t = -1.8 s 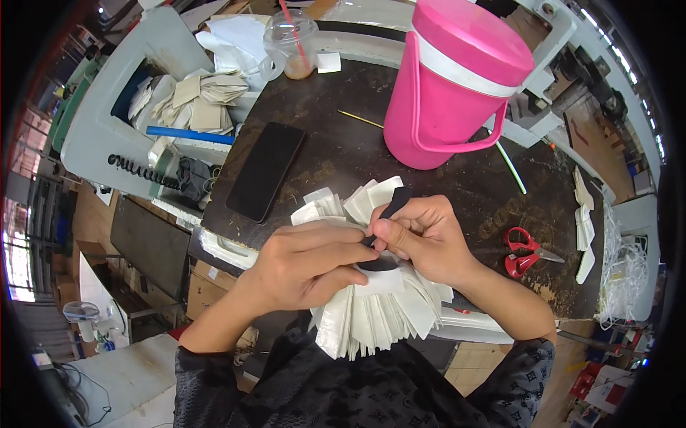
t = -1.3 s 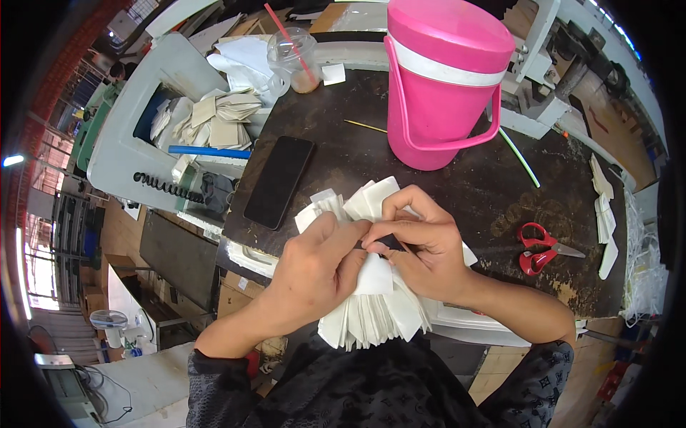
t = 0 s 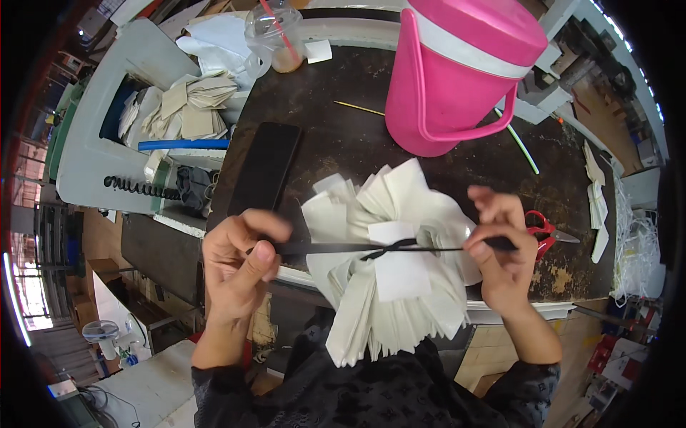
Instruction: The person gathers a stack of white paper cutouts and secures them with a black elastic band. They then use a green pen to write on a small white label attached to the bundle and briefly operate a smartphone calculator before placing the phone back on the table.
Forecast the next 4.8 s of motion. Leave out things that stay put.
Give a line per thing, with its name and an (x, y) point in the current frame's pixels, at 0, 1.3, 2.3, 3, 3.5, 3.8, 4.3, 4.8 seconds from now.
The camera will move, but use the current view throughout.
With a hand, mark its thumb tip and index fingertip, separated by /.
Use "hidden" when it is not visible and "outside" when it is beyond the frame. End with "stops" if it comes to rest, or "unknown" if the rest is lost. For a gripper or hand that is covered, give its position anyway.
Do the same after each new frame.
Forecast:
bundle of white paper cutouts tied with a black band: (388, 262) (413, 250) (503, 253) (503, 253) (470, 247) (460, 241) (456, 236) (452, 237)
green striped pen: (519, 143) (519, 143) (519, 143) (548, 329) (529, 223) (543, 219) (551, 232) (549, 235)
left hand: (264, 242)/(250, 258) (382, 306)/(364, 251) (527, 153)/(535, 142) (558, 316)/(580, 303) (479, 312)/(478, 260) (483, 317)/(482, 266) (483, 317)/(488, 268) (483, 317)/(488, 268)
right hand: (464, 254)/(461, 252) (469, 287)/(451, 264) (447, 306)/(466, 278) (548, 283)/(577, 260) (494, 241)/(487, 235) (494, 231)/(491, 230) (485, 240)/(487, 228) (478, 238)/(482, 227)

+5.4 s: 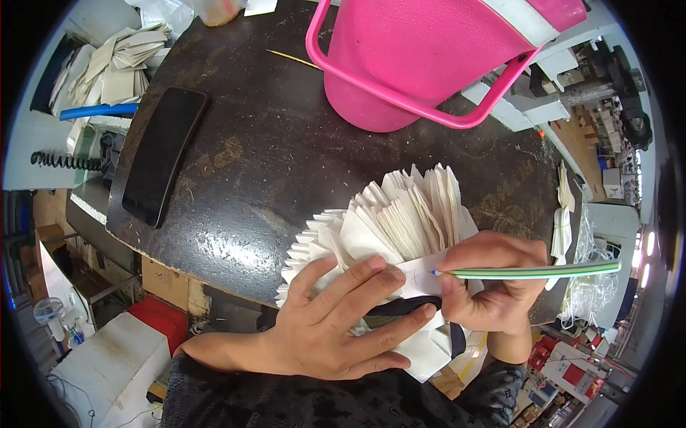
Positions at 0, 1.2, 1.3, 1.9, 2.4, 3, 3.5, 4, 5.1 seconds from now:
bundle of white paper cutouts tied with a black band: (386, 265) (389, 264) (388, 265) (391, 267) (392, 272) (390, 269) (387, 268) (389, 271) (395, 251)
green striped pen: (527, 272) (524, 279) (527, 283) (527, 282) (538, 294) (512, 270) (510, 274) (542, 302) (429, 331)
left hand: (411, 365)/(425, 311) (408, 366)/(416, 311) (407, 365)/(415, 310) (408, 364)/(419, 308) (399, 345)/(404, 330) (409, 343)/(413, 297) (410, 349)/(420, 304) (413, 350)/(427, 305) (188, 174)/(126, 127)
right hand: (429, 274)/(442, 267) (442, 272)/(450, 266) (441, 274)/(449, 267) (445, 275)/(455, 267) (461, 299)/(463, 287) (444, 292)/(445, 278) (436, 293)/(438, 284) (505, 291)/(494, 278) (400, 352)/(433, 336)

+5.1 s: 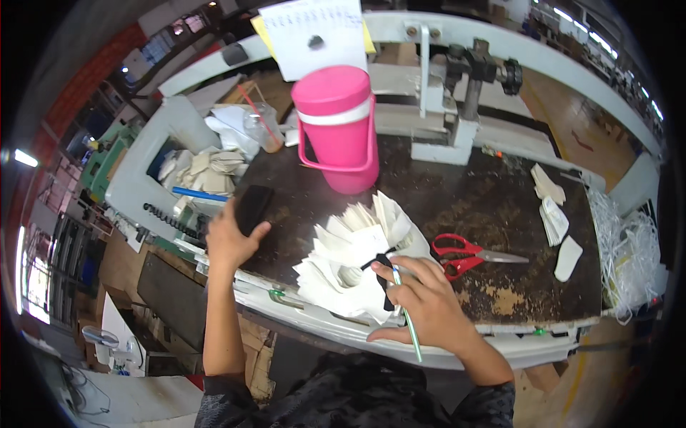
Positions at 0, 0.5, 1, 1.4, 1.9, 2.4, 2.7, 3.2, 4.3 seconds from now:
green striped pen: (406, 311) (460, 362) (377, 365) (314, 357) (257, 288) (264, 308) (263, 312) (265, 312) (275, 311)
black smartphone: (251, 210) (217, 242) (219, 308) (216, 281) (231, 261) (244, 270) (249, 271) (256, 268) (265, 268)
left hand: (261, 224)/(229, 197) (211, 251)/(220, 227) (179, 315)/(204, 282) (179, 283)/(205, 255) (196, 243)/(230, 233) (221, 275)/(234, 238) (226, 278)/(239, 239) (238, 295)/(246, 241) (234, 288)/(259, 238)
right hand: (377, 321)/(395, 299) (387, 345)/(423, 322) (442, 321)/(491, 314) (290, 320)/(304, 326) (247, 270)/(260, 264) (255, 276)/(267, 287) (256, 277)/(269, 290) (252, 283)/(272, 287) (262, 292)/(283, 284)

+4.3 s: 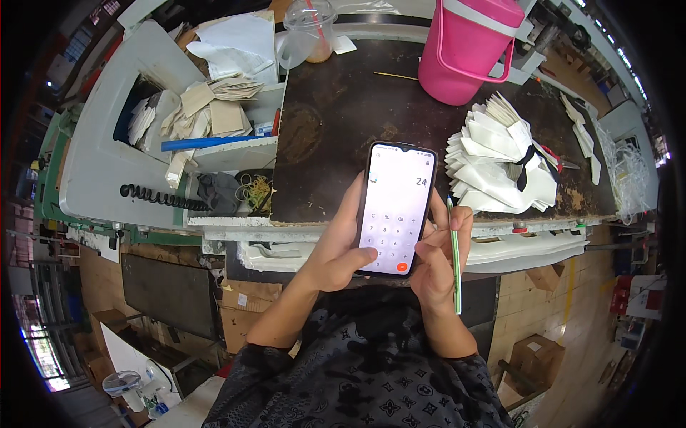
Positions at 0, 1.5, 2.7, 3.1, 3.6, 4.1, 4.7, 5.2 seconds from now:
green striped pen: (456, 258) (580, 257) (548, 123) (549, 121) (555, 127) (560, 136) (556, 127) (562, 131)
black smartphone: (396, 210) (374, 144) stops
left hand: (372, 254)/(374, 170) (323, 122)/(394, 118) (546, 222)/(529, 177) (553, 221)/(523, 172) (540, 210)/(527, 178) (542, 210)/(524, 174) stops
right hand: (416, 242)/(453, 221) (606, 275)/(584, 230) (533, 147)/(527, 144) (529, 150)/(524, 140) stops

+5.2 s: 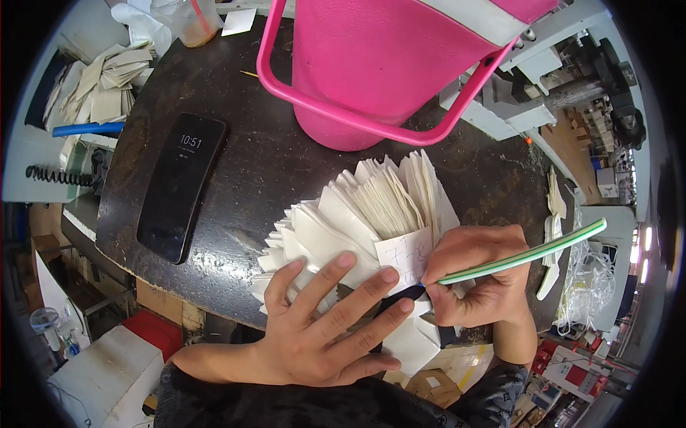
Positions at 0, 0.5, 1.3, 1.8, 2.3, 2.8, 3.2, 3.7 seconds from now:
bundle of white paper cutouts tied with a black band: (362, 259) (366, 258) (377, 256) (375, 257) (386, 290) (392, 285) (392, 358) (361, 378)
green striped pen: (519, 259) (509, 243) (515, 237) (512, 228) stops
left hand: (399, 367)/(397, 304) (400, 367)/(394, 303) (396, 361)/(398, 303) (395, 359)/(392, 298) (376, 351)/(382, 310) unknown
right hand: (423, 281)/(429, 269) (426, 271)/(432, 260) (433, 268)/(438, 256) (439, 256)/(444, 247) (510, 229)/(512, 185) (337, 332)/(361, 316) (337, 360)/(333, 373) (408, 353)/(376, 305)

